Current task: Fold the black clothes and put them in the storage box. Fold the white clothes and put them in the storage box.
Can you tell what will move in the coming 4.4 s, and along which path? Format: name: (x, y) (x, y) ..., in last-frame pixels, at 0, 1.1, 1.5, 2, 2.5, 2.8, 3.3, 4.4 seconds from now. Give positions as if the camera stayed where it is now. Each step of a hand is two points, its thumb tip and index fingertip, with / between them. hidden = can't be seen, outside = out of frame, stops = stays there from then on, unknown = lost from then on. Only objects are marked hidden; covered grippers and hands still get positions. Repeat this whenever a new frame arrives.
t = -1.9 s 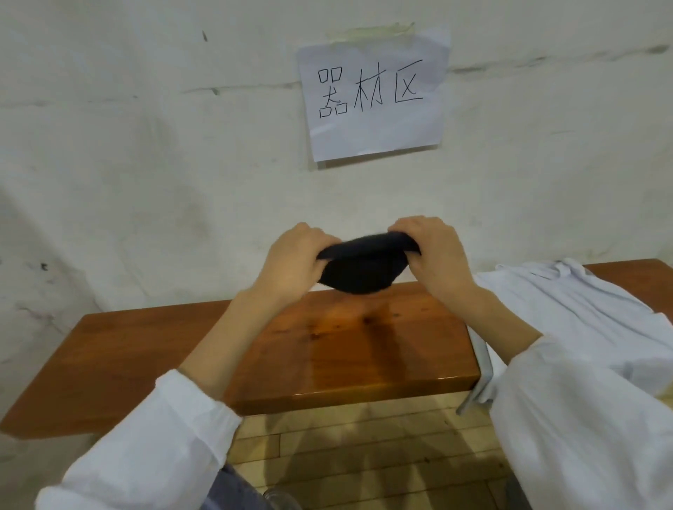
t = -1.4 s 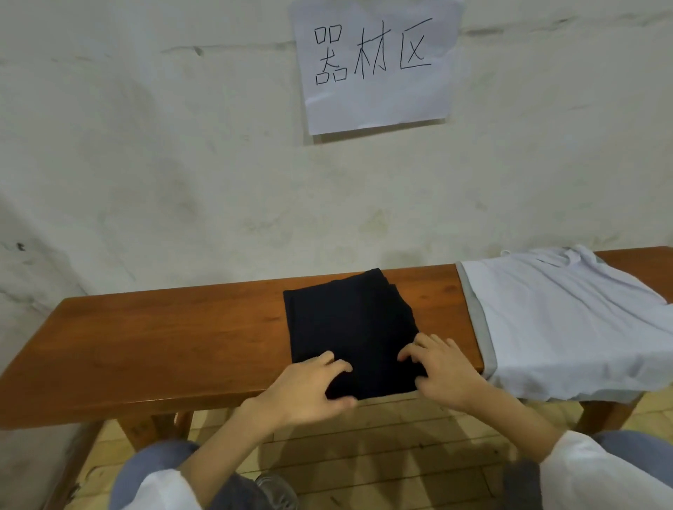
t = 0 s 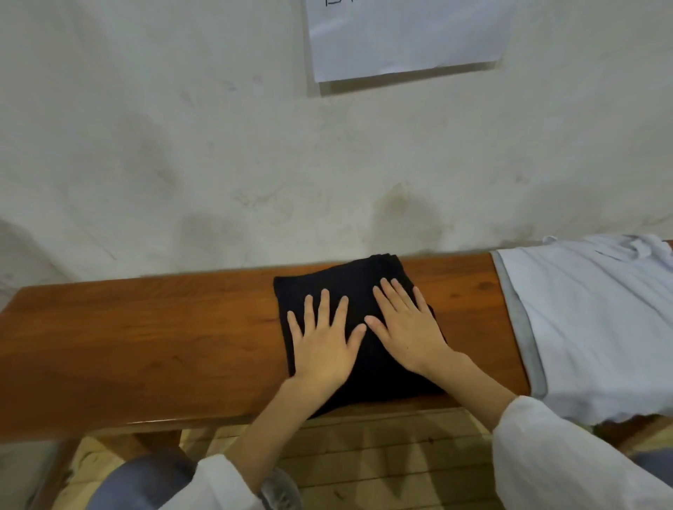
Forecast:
black garment: (355, 331) (357, 345) (379, 339) outside outside outside outside outside
left hand: (363, 317)/(345, 294) (338, 397)/(364, 351) (357, 382)/(385, 350) (648, 390)/(661, 379) outside outside outside outside
right hand: (369, 314)/(373, 280) (419, 359)/(425, 363) (451, 355)/(469, 326) outside outside outside outside outside

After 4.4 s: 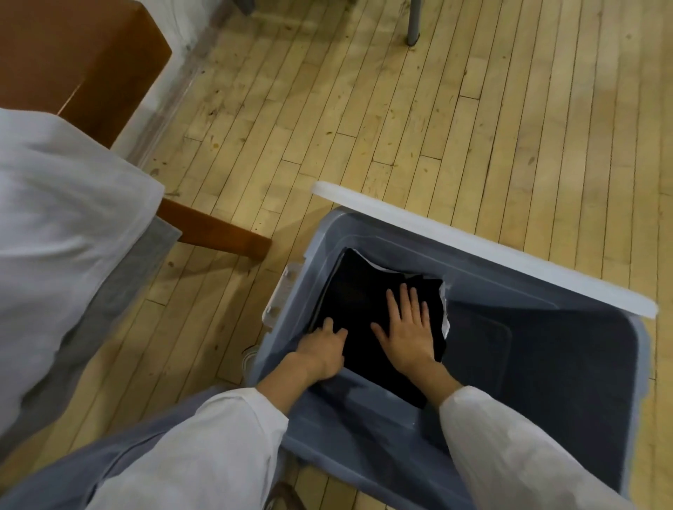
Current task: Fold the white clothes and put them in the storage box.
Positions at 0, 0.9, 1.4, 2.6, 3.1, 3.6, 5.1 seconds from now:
black garment: (373, 315) (367, 296) (367, 296) hidden hidden hidden hidden
white shirt: (58, 242) (58, 242) (58, 242) outside outside outside outside
left hand: (336, 349)/(342, 327) (64, 304)/(97, 292) outside unknown
right hand: (375, 320)/(392, 291) (16, 305)/(26, 294) outside unknown

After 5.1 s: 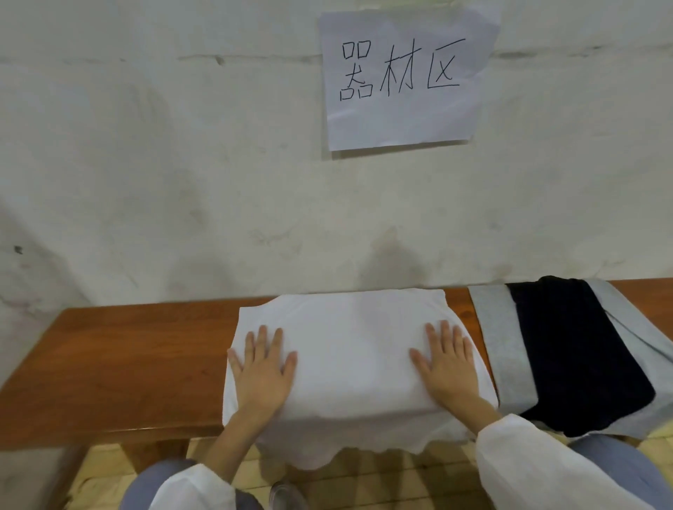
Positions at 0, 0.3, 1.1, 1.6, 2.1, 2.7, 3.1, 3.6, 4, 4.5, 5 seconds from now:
white shirt: (357, 368) (358, 369) (355, 368) (353, 368) (361, 393) (364, 379) (362, 373) (354, 351) stops

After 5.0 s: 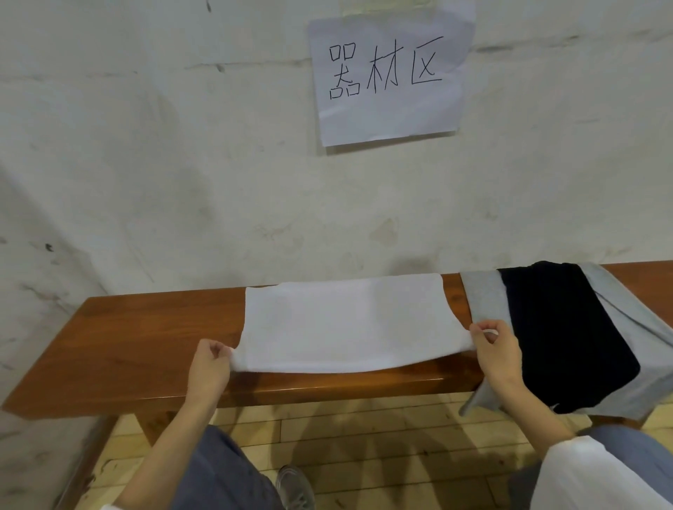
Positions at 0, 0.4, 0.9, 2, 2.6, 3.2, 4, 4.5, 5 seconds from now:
white shirt: (347, 326) (348, 329) (350, 332) (358, 371) (342, 335) (342, 337) (344, 332) (370, 337) (357, 345)
left hand: (225, 346)/(226, 345) (272, 384)/(279, 373) (259, 371)/(271, 367) (232, 338)/(252, 346) (254, 287)/(263, 276) (290, 284)/(279, 297) (331, 307)/(324, 288) (354, 324)/(351, 309) (349, 358)/(340, 337)
right hand: (474, 324)/(476, 324) (427, 371)/(430, 357) (437, 379)/(437, 376) (498, 327)/(489, 315) (409, 274)/(405, 270) (385, 288)/(397, 270) (352, 321)/(379, 298) (386, 322)/(411, 303) (382, 356)/(390, 315)

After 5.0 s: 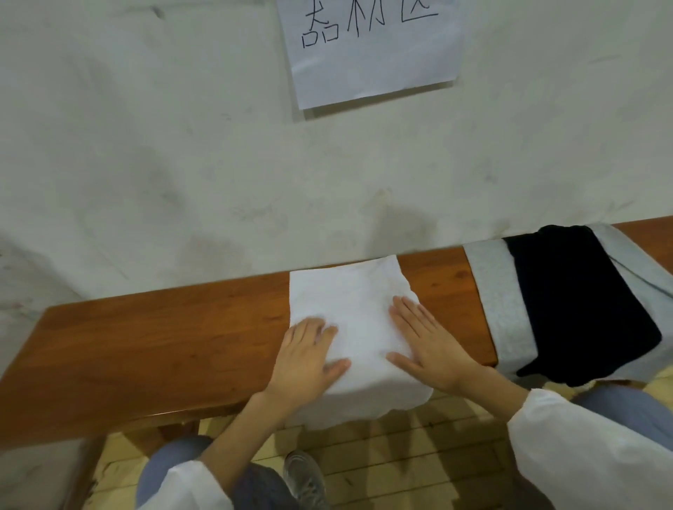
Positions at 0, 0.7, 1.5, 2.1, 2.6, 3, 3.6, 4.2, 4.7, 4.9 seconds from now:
white shirt: (357, 339) (362, 360) (371, 257) (362, 338) (360, 330) (351, 319) (351, 306) (354, 321) (356, 332) (361, 328)
left hand: (350, 356)/(338, 330) (346, 390)/(343, 337) (282, 212)/(313, 209) (342, 389)/(345, 355) (299, 302)/(293, 300) (295, 301)/(297, 306) (342, 307)/(335, 287) (381, 376)/(374, 344) (324, 345)/(312, 347) (326, 331)/(301, 322)
right hand: (387, 351)/(391, 302) (398, 368)/(413, 358) (418, 192)/(414, 178) (418, 362)/(410, 352) (378, 284)/(391, 273) (391, 280)/(396, 275) (379, 280)/(384, 259) (379, 340)/(386, 303) (407, 329)/(425, 324) (412, 313)/(424, 313)

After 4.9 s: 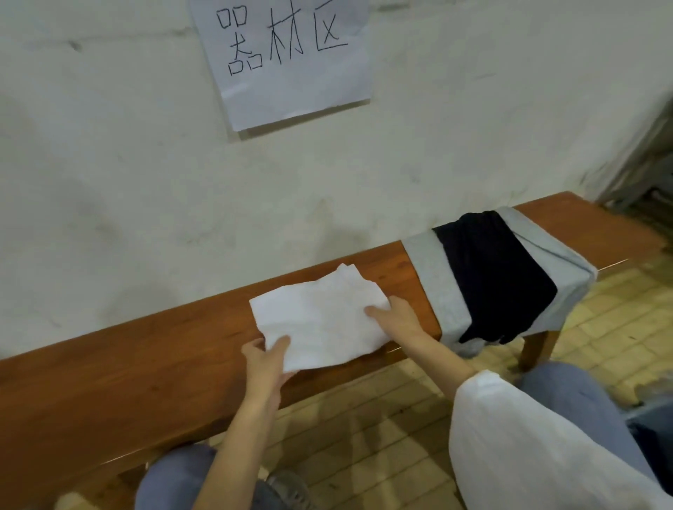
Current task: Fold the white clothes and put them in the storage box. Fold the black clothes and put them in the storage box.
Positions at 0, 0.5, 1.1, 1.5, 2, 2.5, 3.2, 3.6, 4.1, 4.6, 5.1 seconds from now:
white shirt: (321, 319) (600, 319) outside outside outside outside outside hidden hidden hidden hidden
black garment: (492, 276) (492, 276) (492, 276) (492, 276) (492, 276) (492, 276) (492, 276) (494, 280) (509, 275) (460, 263) (369, 323)
left hand: (289, 333)/(264, 331) (482, 281)/(499, 273) outside outside (611, 456)/(611, 452) (602, 488)/(610, 479) (613, 316)/(611, 325) (463, 282)/(466, 288) (509, 263)/(505, 269) (420, 235)/(452, 250) (361, 277)/(361, 274)
right hand: (366, 303)/(376, 302) (597, 324)/(570, 306) outside outside outside outside (614, 332)/(610, 330) (541, 285)/(545, 272) (518, 251)/(518, 260) (459, 231)/(445, 233) (374, 265)/(367, 274)

